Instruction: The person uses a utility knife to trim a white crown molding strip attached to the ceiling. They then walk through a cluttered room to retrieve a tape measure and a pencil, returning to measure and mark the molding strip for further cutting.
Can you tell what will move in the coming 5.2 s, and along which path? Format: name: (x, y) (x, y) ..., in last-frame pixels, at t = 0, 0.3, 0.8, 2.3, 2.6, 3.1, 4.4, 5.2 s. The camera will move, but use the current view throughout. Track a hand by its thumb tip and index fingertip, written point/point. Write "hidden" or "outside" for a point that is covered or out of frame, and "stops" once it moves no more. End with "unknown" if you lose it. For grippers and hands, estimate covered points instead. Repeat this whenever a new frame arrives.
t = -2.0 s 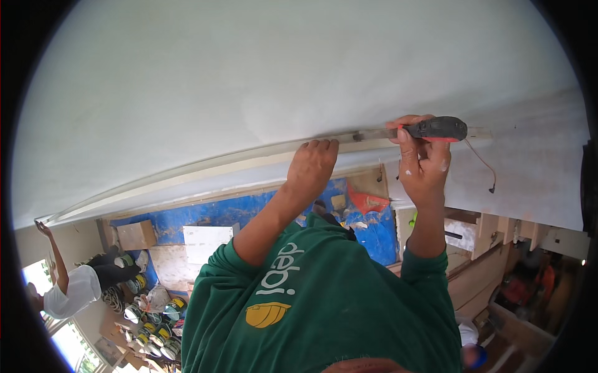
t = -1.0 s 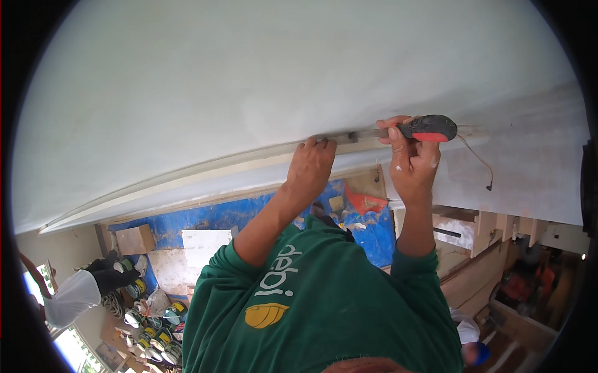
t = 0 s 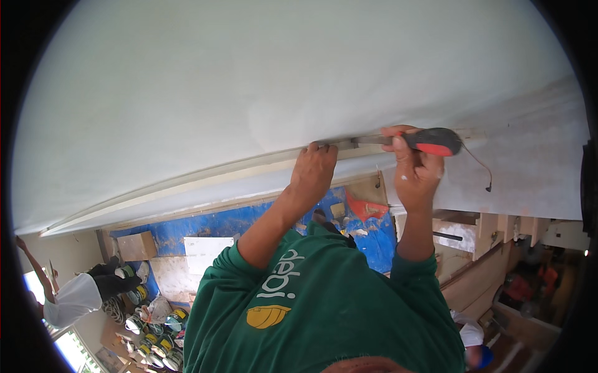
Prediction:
metal file with red and black handle: (407, 141) (407, 140) (396, 143) (409, 142) (402, 140) (400, 141) (399, 133) (395, 117)
left hand: (328, 163)/(331, 154) (328, 163)/(331, 153) (331, 166)/(333, 156) (335, 162)/(340, 150) stops
right hand: (395, 139)/(397, 134) (401, 135)/(402, 132) (387, 143)/(389, 137) (393, 140)/(396, 135) (390, 141)/(394, 135) (387, 137)/(389, 132) (389, 131)/(395, 125) (388, 118)/(397, 113)

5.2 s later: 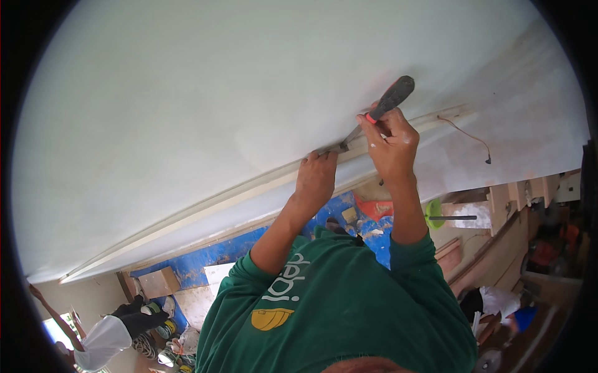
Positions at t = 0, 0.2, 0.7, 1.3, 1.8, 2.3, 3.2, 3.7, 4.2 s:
metal file with red and black handle: (372, 117) (373, 120) (387, 124) (394, 126) (398, 122) (400, 123) (322, 237) (275, 289) (310, 327)
left hand: (326, 170)/(333, 157) (325, 171)/(335, 158) (328, 170)/(334, 158) (307, 230)/(306, 219) (271, 265)/(270, 264) (272, 255)/(272, 254) (297, 286)/(283, 285) (281, 295)/(279, 293) (316, 327)/(322, 326)
right hand: (365, 119)/(373, 112) (363, 120)/(372, 115) (370, 126)/(379, 118) (384, 122)/(391, 118) (390, 121)/(396, 117) (390, 121)/(398, 121) (324, 243)/(319, 235) (278, 209)/(269, 197) (278, 163)/(294, 148)

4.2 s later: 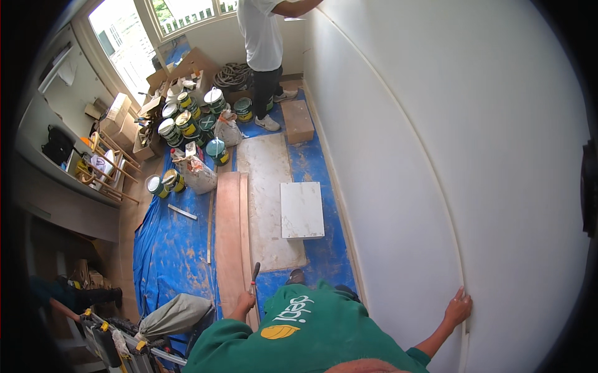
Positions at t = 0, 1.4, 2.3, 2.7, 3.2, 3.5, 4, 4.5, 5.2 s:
metal file with red and black handle: (253, 287) (218, 305) (141, 369) (140, 369) outside (119, 371) (116, 248) (135, 218) (156, 195)
yellow utility knife: hidden hidden (143, 359) (146, 362) (147, 370) (124, 369) (125, 260) (141, 231) (156, 204)
red-handled scissors: hidden hidden hidden hidden (129, 362) (110, 356) (111, 250) (206, 132) (245, 60)
left hand: (254, 294)/(253, 299) (220, 312)/(219, 311) (142, 361)/(145, 366) (139, 359)/(146, 363) (140, 366)/(143, 367) (119, 366)/(122, 366) (124, 253)/(126, 255) (142, 224)/(142, 227) (159, 199)/(158, 204)
right hand: (463, 289)/(465, 297) (222, 282)/(216, 279) (217, 256)/(222, 253) (205, 262)/(209, 257) (208, 267)/(213, 264) (163, 269)/(166, 265) (121, 257)/(127, 258) (207, 125)/(210, 125) (251, 56)/(254, 58)

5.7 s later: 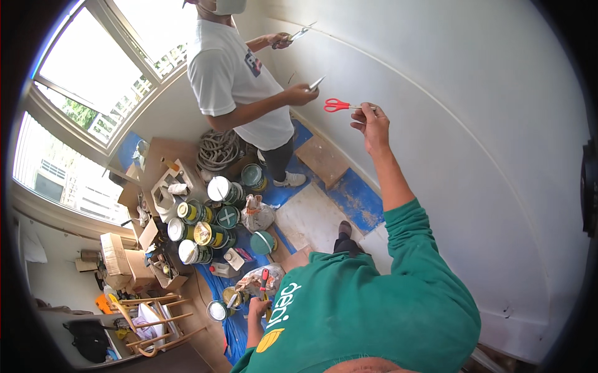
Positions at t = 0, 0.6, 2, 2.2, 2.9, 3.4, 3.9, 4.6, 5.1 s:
metal file with red and black handle: (263, 289) (296, 204) (371, 138) (370, 136) (505, 134) (536, 169) (521, 159) (468, 94) (391, 42)
yellow utility knife: (268, 312) (288, 214) (359, 154) (368, 165) (305, 173) (319, 159) (313, 174) (302, 189) (279, 200)
red-handled scissors: (344, 106) (325, 100) (301, 56) (301, 56) hidden hidden hidden hidden hidden
left hand: (271, 303)/(266, 304) (295, 216)/(289, 215) (369, 156)/(366, 150) (374, 155)/(371, 157) (315, 176)/(309, 182) (328, 161)/(325, 167) (323, 177)/(317, 182) (312, 191)/(308, 198) (287, 198)/(286, 204)
right hand: (364, 106)/(360, 108) (336, 99)/(333, 103) (371, 127)/(376, 131) (373, 121)/(377, 124) (516, 131)/(526, 136) (543, 162)/(547, 170) (525, 155)/(530, 161) (471, 92)/(475, 93) (388, 39)/(395, 41)

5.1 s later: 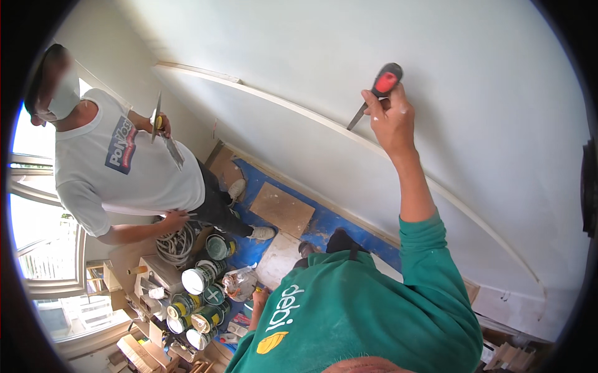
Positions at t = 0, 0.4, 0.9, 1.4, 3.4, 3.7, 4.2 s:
metal file with red and black handle: (371, 98) (283, 70) (247, 52) (244, 55) (259, 309) (255, 338) (252, 371)
yellow utility knife: (258, 290) (271, 300) (313, 301) (312, 300) (373, 307) (368, 304) (355, 357)
left hand: (266, 287)/(267, 292) (275, 292)/(279, 298) (309, 292)/(315, 296) (307, 289)/(312, 292) (367, 320)/(374, 317) (360, 325)/(366, 320) outside
right hand: (365, 95)/(378, 93) (277, 68)/(288, 67) (240, 50)/(249, 47) (237, 52)/(247, 50) (261, 314)/(259, 309) (267, 309)/(265, 305) (256, 371)/(255, 368)

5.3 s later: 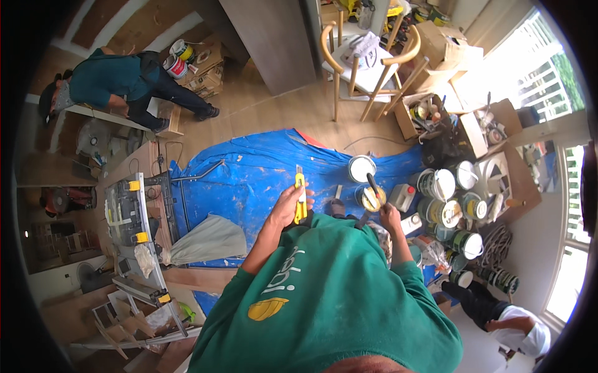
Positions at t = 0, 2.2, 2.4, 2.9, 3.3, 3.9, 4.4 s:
metal file with red and black handle: (379, 199) (330, 47) (328, 47) (344, 38) (346, 35) (356, 15) (340, 11)
yellow utility knife: (300, 195) (343, 21) stops
left hand: (302, 188)/(308, 187) (238, 77)/(237, 80) (236, 76)/(235, 79) (240, 69)/(240, 71) (238, 77)/(236, 81) (256, 64)/(252, 68) (252, 64)/(249, 69)
right hand: (380, 209)/(383, 210) (326, 45)/(327, 45) (327, 44)/(328, 44) (347, 27)/(350, 30) (343, 36)/(347, 36) (354, 13)/(353, 15) (322, 7)/(322, 8)

